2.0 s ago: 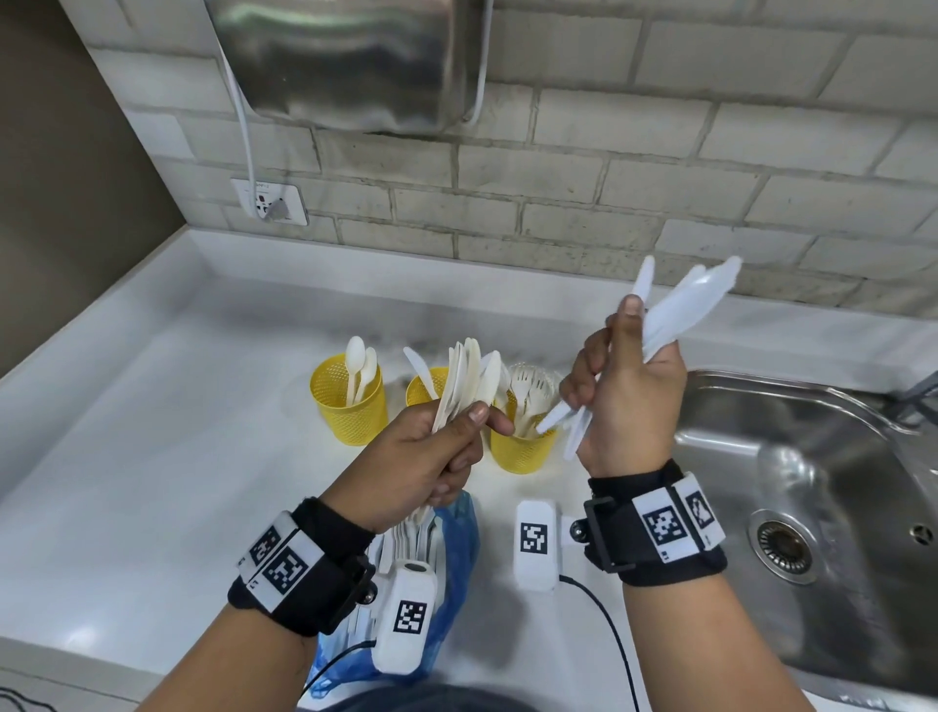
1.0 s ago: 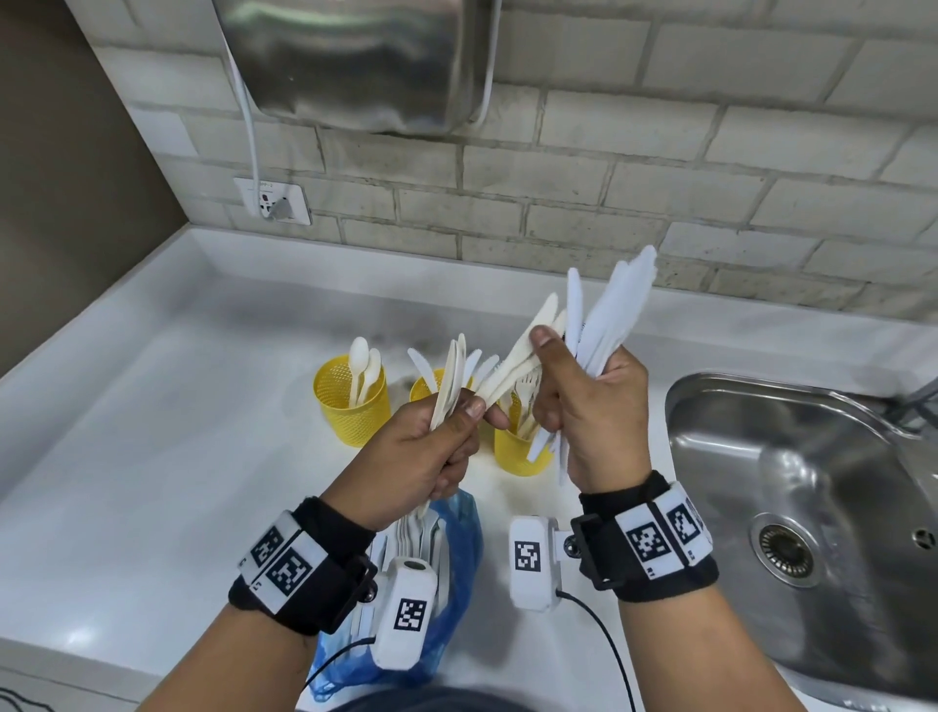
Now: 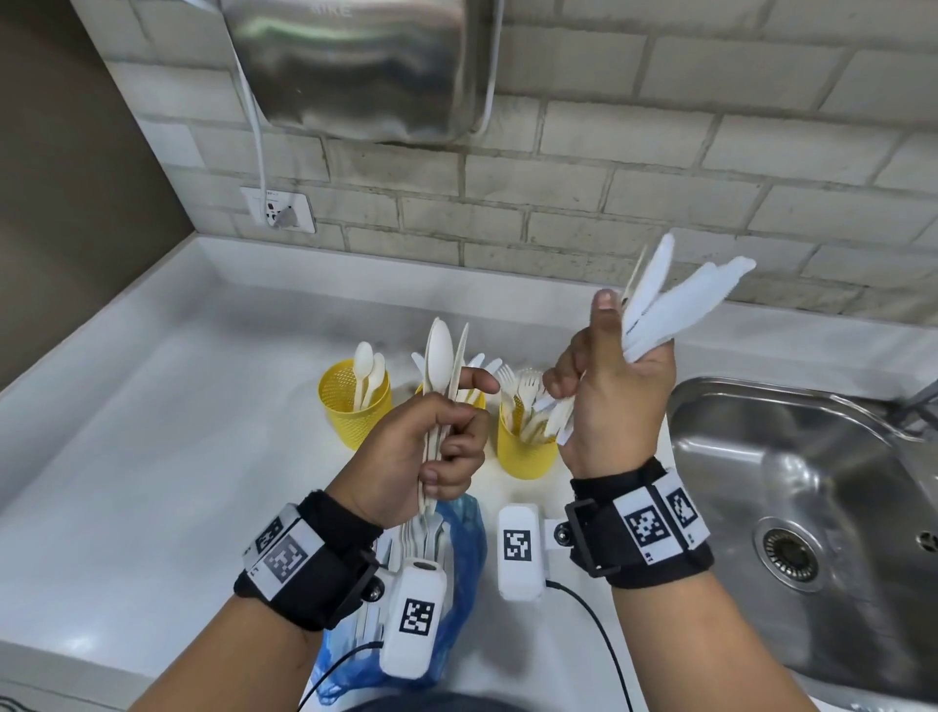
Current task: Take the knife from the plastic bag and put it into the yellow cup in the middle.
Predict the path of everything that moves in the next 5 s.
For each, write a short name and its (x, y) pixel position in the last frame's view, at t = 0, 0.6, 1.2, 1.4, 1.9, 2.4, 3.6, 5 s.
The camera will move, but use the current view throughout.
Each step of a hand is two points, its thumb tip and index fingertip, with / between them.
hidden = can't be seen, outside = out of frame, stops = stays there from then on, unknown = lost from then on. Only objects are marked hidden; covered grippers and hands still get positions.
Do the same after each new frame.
bunch of white plastic knives: (652, 323) (568, 321) (626, 347) (620, 337) (537, 346) (630, 346) (499, 326) (439, 378)
white plastic spoon: (438, 379) (439, 375) (445, 369) (448, 370) (461, 386) (442, 378) (372, 409) (313, 343)
left hand: (466, 413)/(494, 391) (467, 405)/(485, 405) (460, 391)/(462, 403) (461, 405)/(461, 392) (473, 415)/(476, 391) (451, 382)/(474, 408) (390, 367)/(412, 373) (321, 333)/(314, 309)
right hand: (600, 298)/(601, 322) (507, 335)/(517, 360) (602, 333)/(596, 331) (574, 323)/(578, 338) (487, 352)/(490, 363) (604, 311)/(603, 318) (454, 309)/(460, 354) (428, 384)/(426, 378)

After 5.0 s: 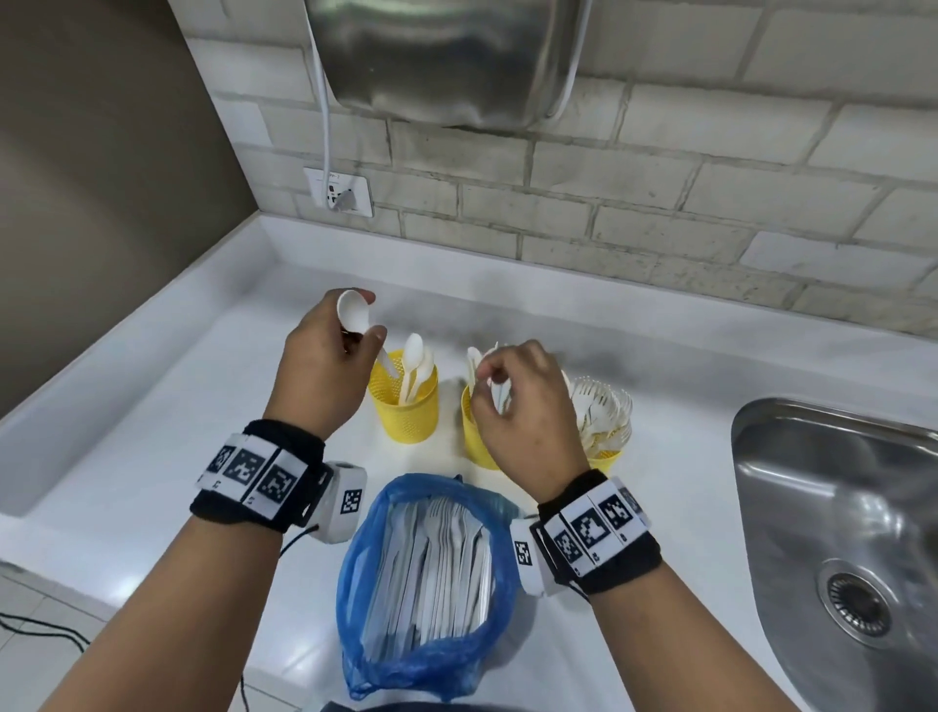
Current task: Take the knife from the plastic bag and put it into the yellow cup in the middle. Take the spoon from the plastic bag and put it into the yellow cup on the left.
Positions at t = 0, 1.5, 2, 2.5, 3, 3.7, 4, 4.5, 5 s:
white plastic spoon: (366, 332) (390, 366) stops
left hand: (377, 324)/(371, 300) (413, 423)/(412, 410) (422, 579)/(401, 559) (417, 577)/(385, 556) (411, 567)/(394, 557) (410, 558)/(408, 551) (426, 550)/(425, 536) (432, 582)/(443, 548) (416, 579)/(431, 549)
right hand: (481, 386)/(480, 380) (486, 442)/(475, 440) (449, 581)/(480, 599) (455, 578)/(470, 566) (429, 567)/(442, 565) (430, 574)/(441, 594) (424, 565)/(438, 578) (443, 571)/(445, 571) (444, 572)/(443, 586)

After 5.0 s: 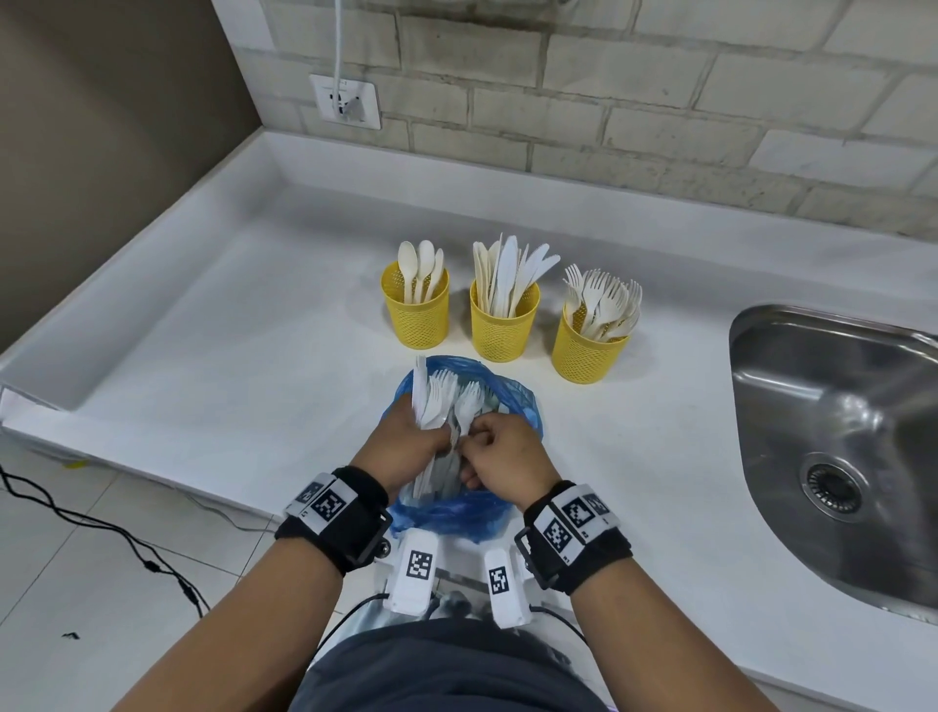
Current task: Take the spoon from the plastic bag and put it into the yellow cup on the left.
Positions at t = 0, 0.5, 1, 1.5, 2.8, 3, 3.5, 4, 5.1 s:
bunch of mixed white plastic cutlery: (443, 423) (449, 417) (447, 417) (449, 424) (463, 436) (463, 434) (457, 421) (455, 417) (452, 398)
left hand: (443, 443)/(455, 423) (474, 434)/(459, 420) (477, 425)/(457, 404) (474, 439)/(470, 421) (474, 447)/(474, 426) (475, 445)/(475, 428) (478, 430)/(482, 409) (472, 425)/(472, 390) (475, 430)/(472, 378)
right hand: (467, 442)/(466, 454) (469, 450)/(457, 454) (497, 457)/(515, 470) (503, 448)/(521, 448) (497, 449)/(514, 442) (499, 449)/(517, 439) (489, 431)/(496, 408) (480, 421)/(481, 408) (486, 385)/(498, 353)

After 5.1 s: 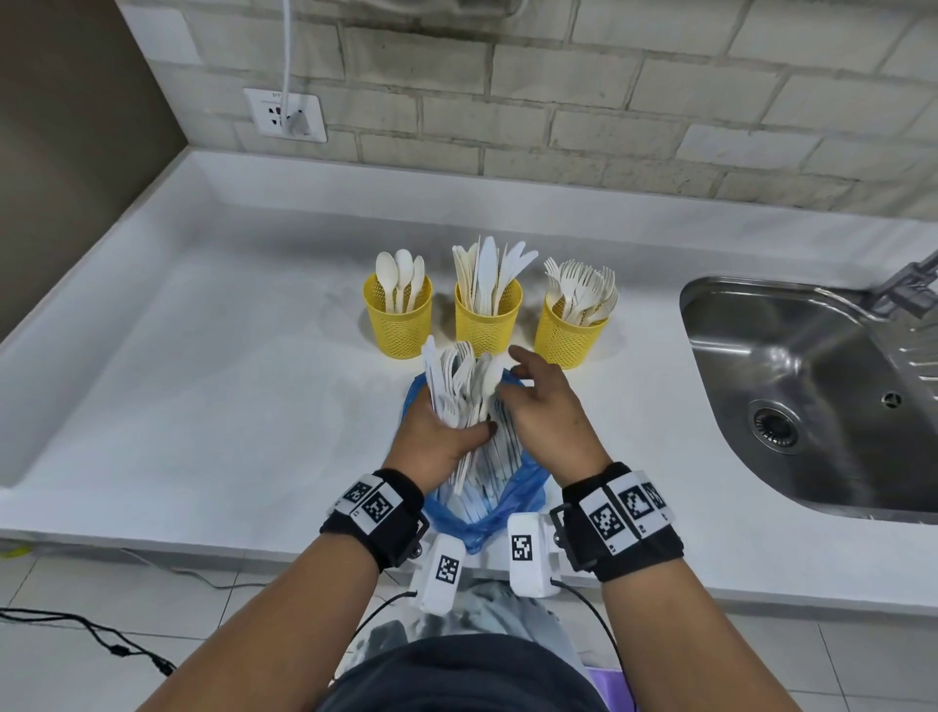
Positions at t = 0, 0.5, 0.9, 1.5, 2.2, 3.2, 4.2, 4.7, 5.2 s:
bunch of mixed white plastic cutlery: (463, 399) (467, 382) (470, 366) (483, 336) (461, 324) (450, 313) (471, 337) (468, 301) (504, 297)
left hand: (491, 426)/(482, 376) (512, 405)/(477, 348) (495, 386)/(486, 368) (511, 368)/(499, 346) (503, 340)/(500, 328) (492, 331)/(500, 308) (509, 362)/(497, 314) (512, 320)/(493, 281) (535, 322)/(511, 286)
right hand: (501, 381)/(503, 349) (477, 325)/(484, 309) (467, 353)/(486, 304) (471, 326)/(476, 289) (463, 399)/(485, 327) (477, 400)/(469, 321) (470, 359)/(448, 348) (470, 393)/(445, 343) (481, 367)/(463, 336)

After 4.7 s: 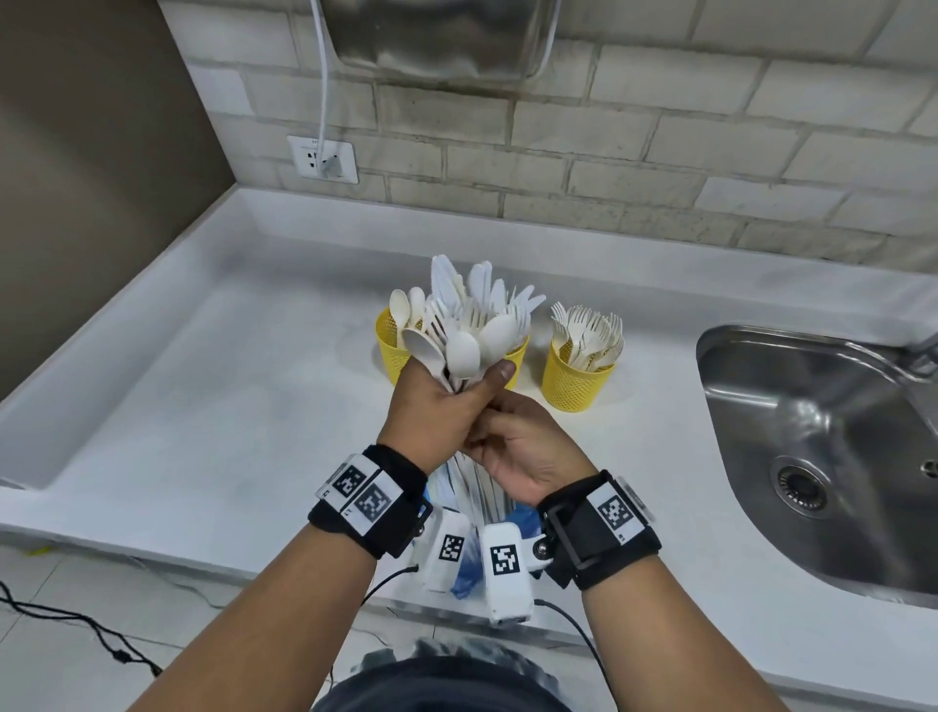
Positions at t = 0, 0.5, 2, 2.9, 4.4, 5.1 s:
bunch of mixed white plastic cutlery: (465, 345) (501, 342) (385, 342) (386, 323) (379, 321) (389, 321)
bunch of white plastic forks: hidden hidden (433, 333) (438, 305) (439, 298) (501, 285)
left hand: (505, 366)/(488, 328) (530, 368)/(508, 332) (423, 370)/(412, 332) (422, 357)/(425, 327) (411, 347)/(421, 322) (416, 345)/(419, 349)
right hand: (462, 435)/(441, 383) (476, 409)/(461, 377) (442, 350)/(435, 331) (431, 320)/(432, 311) (446, 290)/(442, 274) (506, 243)/(470, 243)

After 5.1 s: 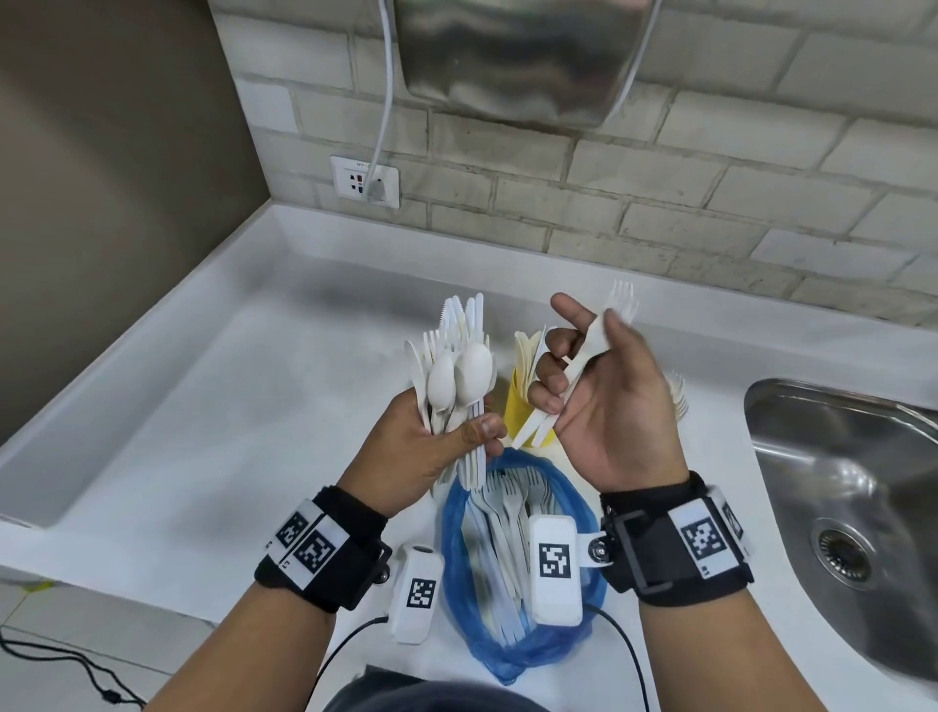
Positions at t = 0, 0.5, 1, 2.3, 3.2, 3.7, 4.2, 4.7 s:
bunch of mixed white plastic cutlery: (457, 382) (449, 383) (452, 387) (455, 384) (475, 402) (487, 413) stops
bunch of white plastic forks: (586, 352) (573, 361) (557, 366) (584, 340) (612, 336) (622, 311) (733, 332) (701, 361)
left hand: (490, 414)/(486, 413) (486, 421)/(485, 406) (490, 424)/(492, 412) (489, 412)/(493, 418) (499, 430)/(498, 435) (492, 457)/(494, 449) (493, 457)/(495, 453) (506, 451)/(499, 447)
right hand: (600, 310)/(551, 302) (542, 337)/(516, 370) (504, 373)/(507, 379) (570, 327)/(538, 358) (540, 331)/(539, 324) (559, 301)/(554, 304) (690, 288)/(687, 300) (658, 311)/(629, 340)

